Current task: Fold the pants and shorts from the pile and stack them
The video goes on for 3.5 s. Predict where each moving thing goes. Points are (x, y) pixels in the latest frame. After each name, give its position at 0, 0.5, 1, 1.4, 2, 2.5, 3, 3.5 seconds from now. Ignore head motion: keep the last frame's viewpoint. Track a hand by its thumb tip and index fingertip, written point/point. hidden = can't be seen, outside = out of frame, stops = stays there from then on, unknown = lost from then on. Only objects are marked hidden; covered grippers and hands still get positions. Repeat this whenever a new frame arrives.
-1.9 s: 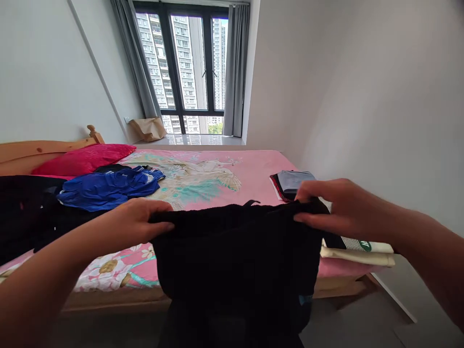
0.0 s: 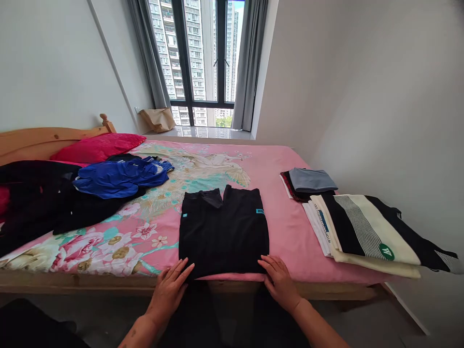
black shorts with teal logo: (223, 234) (225, 245) (242, 298) (234, 298) (235, 306) (237, 310) (239, 324) (259, 311)
left hand: (180, 282)/(193, 264) (175, 294)/(188, 280) (169, 243)/(176, 251) (200, 262)/(203, 273) (223, 295)/(228, 285) (223, 310)/(230, 291) (204, 308)/(222, 287) (221, 287)/(231, 288)
right hand: (269, 275)/(258, 262) (284, 277)/(278, 271) (314, 245)/(309, 247) (264, 265)/(263, 270) (236, 308)/(230, 296) (245, 325)/(233, 312) (261, 309)/(266, 298) (286, 277)/(278, 248)

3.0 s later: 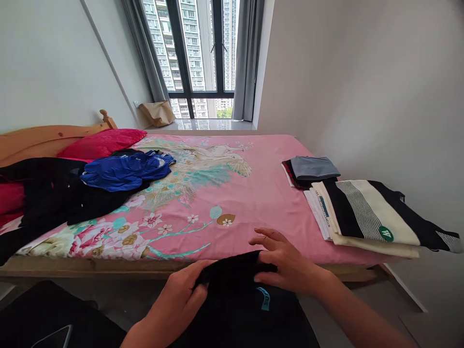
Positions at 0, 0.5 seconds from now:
black shorts with teal logo: (236, 295) (252, 282)
left hand: (204, 282)/(221, 265) (217, 263)/(227, 264)
right hand: (256, 283)/(262, 273) (278, 253)/(271, 227)

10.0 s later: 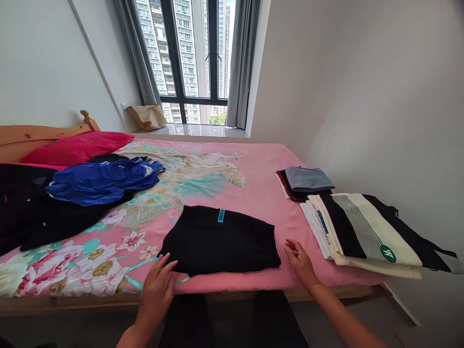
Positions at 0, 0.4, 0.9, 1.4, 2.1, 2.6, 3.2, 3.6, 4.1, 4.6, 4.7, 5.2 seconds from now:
black shorts with teal logo: (221, 242) (221, 242) (221, 242) (221, 242) (227, 236) (229, 234) (235, 236) (251, 237) (218, 239) (213, 241) (213, 241) (220, 240)
left hand: (174, 274)/(179, 263) (196, 258)/(192, 244) (221, 236)/(228, 230) (235, 227)/(236, 217) (264, 225)/(266, 223) (268, 224)/(268, 227) (249, 223)/(250, 215) (267, 238)/(263, 225) (227, 274)/(236, 269) (216, 272)/(223, 271) (220, 242)/(228, 236) (231, 233)/(234, 220)
right hand: (287, 249)/(285, 242) (253, 242)/(251, 233) (272, 241)/(273, 246) (269, 238)/(269, 237) (272, 239)/(271, 232) (273, 241)/(276, 231) (278, 236)/(273, 233) (295, 235)/(289, 227) (228, 220)/(236, 212) unknown

